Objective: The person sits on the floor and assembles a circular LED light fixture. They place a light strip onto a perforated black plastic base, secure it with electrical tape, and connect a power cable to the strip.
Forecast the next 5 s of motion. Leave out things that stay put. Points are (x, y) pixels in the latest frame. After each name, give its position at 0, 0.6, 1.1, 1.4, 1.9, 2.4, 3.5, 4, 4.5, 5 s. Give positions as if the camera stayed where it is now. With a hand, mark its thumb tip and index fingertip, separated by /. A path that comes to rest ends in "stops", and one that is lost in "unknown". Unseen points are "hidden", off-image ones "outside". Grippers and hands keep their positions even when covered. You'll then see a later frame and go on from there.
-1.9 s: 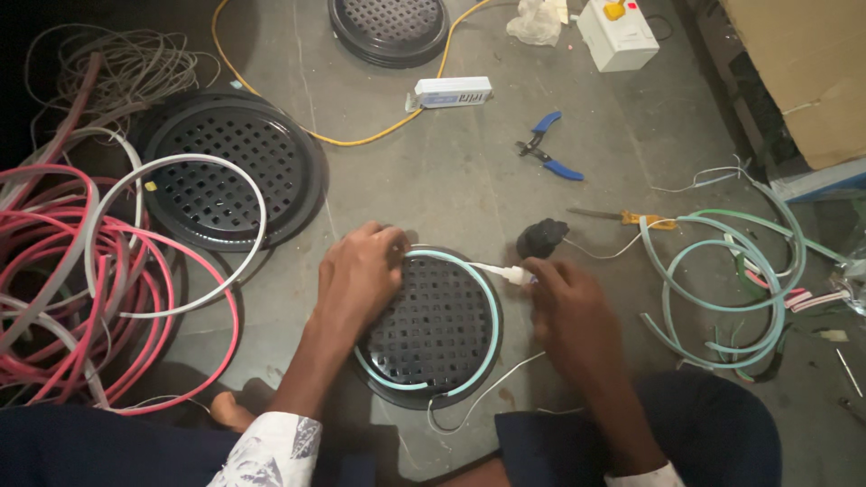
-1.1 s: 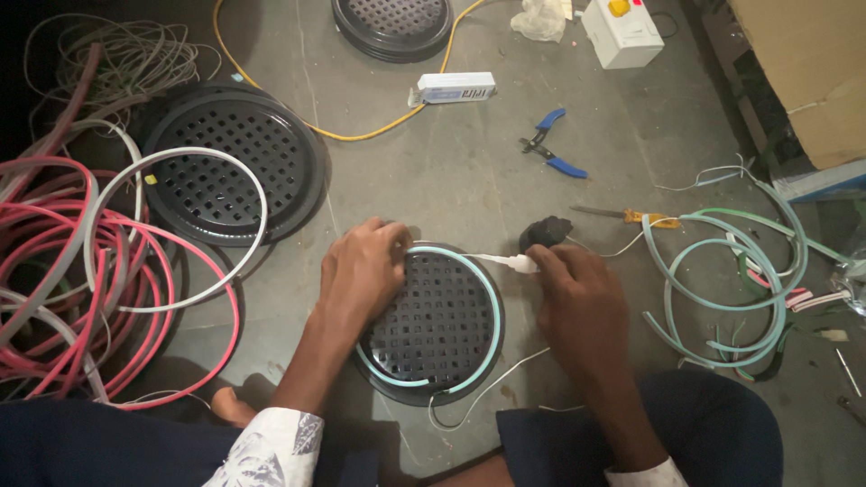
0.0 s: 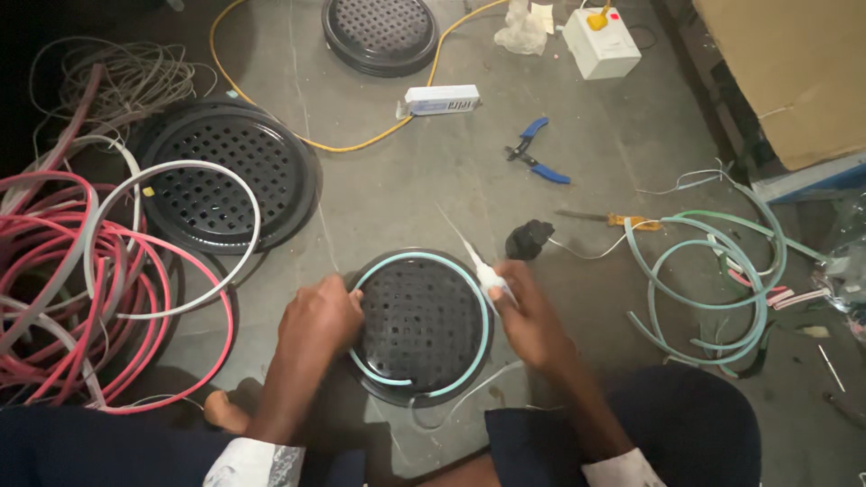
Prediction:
white glue bottle with long nozzle: (491, 280) (504, 282) (500, 277) (495, 268) (494, 262) (512, 274) (506, 287) (501, 285) stops
left hand: (361, 290)/(340, 293) (385, 260)/(396, 243) (384, 258)/(394, 244) (384, 256)/(395, 245) (384, 258)/(393, 247) (384, 257)/(392, 247) (366, 266)/(365, 254) (358, 283)/(354, 267) (347, 302)/(342, 281) (346, 281)/(353, 266)
right hand: (493, 291)/(492, 276) (514, 292)/(513, 269) (514, 295)/(508, 266) (512, 283)/(503, 255) (516, 278)/(499, 247) (529, 294)/(521, 264) (512, 296)/(511, 283) (505, 296)/(503, 280) (502, 295)/(502, 278) (506, 293)/(507, 274)

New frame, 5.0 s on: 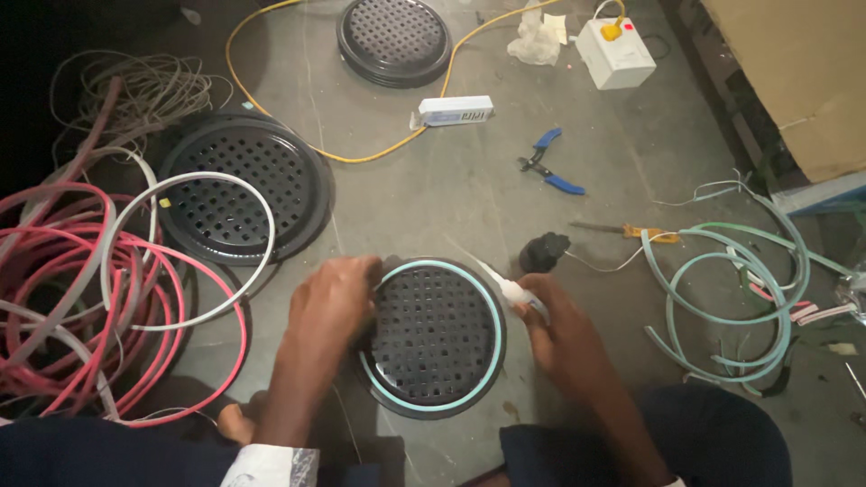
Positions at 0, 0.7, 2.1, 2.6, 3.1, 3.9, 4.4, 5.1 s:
white glue bottle with long nozzle: (516, 294) (522, 289) (533, 283) (534, 283) (528, 283) (489, 288) (474, 279) (479, 283)
left hand: (363, 291)/(370, 276) (401, 267)/(418, 254) (396, 270)/(408, 260) (384, 281)/(407, 260) (365, 297)/(372, 279) (358, 298)/(376, 277) (353, 306)/(374, 280) (352, 317)/(369, 282)
right hand: (524, 306)/(525, 286) (534, 301)/(532, 277) (552, 303)/(542, 272) (550, 294)/(545, 271) (543, 297)/(535, 272) (504, 300)/(494, 275) (485, 295)/(480, 266) (493, 295)/(484, 271)

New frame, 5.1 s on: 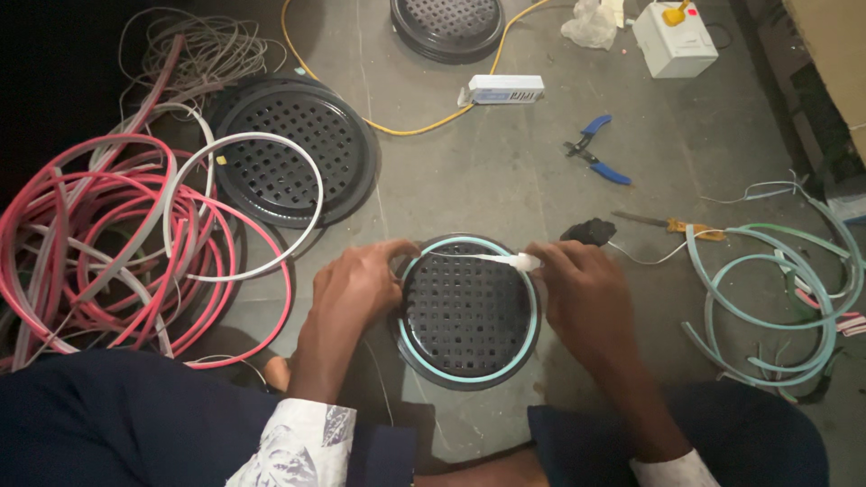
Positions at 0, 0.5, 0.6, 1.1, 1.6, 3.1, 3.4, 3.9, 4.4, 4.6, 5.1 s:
white glue bottle with long nozzle: (526, 262) (503, 281) (499, 283) (496, 283) (497, 284) (544, 270) stops
left hand: (396, 285)/(414, 253) (396, 282)/(413, 252) (396, 281)/(414, 251) (394, 282)/(414, 251) (391, 280)/(415, 251) (401, 289)/(381, 252) (398, 289)/(378, 279) stops
right hand: (540, 276)/(533, 251) (529, 318)/(507, 268) (532, 323)/(505, 270) (526, 329)/(502, 264) (528, 320)/(501, 265) (550, 278)/(544, 261) (558, 279)/(552, 251) (550, 279)/(541, 261) stops

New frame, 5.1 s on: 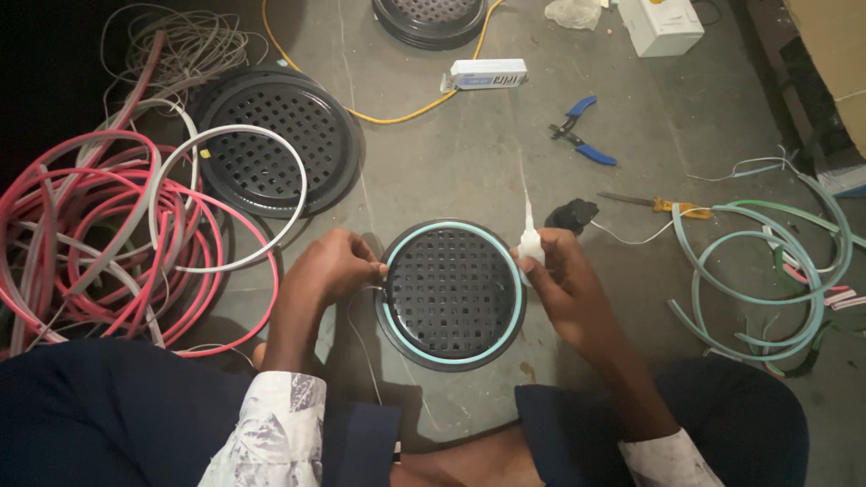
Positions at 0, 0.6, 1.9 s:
round black perforated base with light blue LED strip: (452, 294) (452, 293) (436, 171)
white glue bottle with long nozzle: (530, 249) (534, 254) (575, 239)
left hand: (384, 272)/(368, 269) (380, 267)/(368, 260) (371, 174)/(381, 176)
right hand: (526, 262)/(525, 247) (521, 268)/(526, 251) (561, 248)/(557, 237)

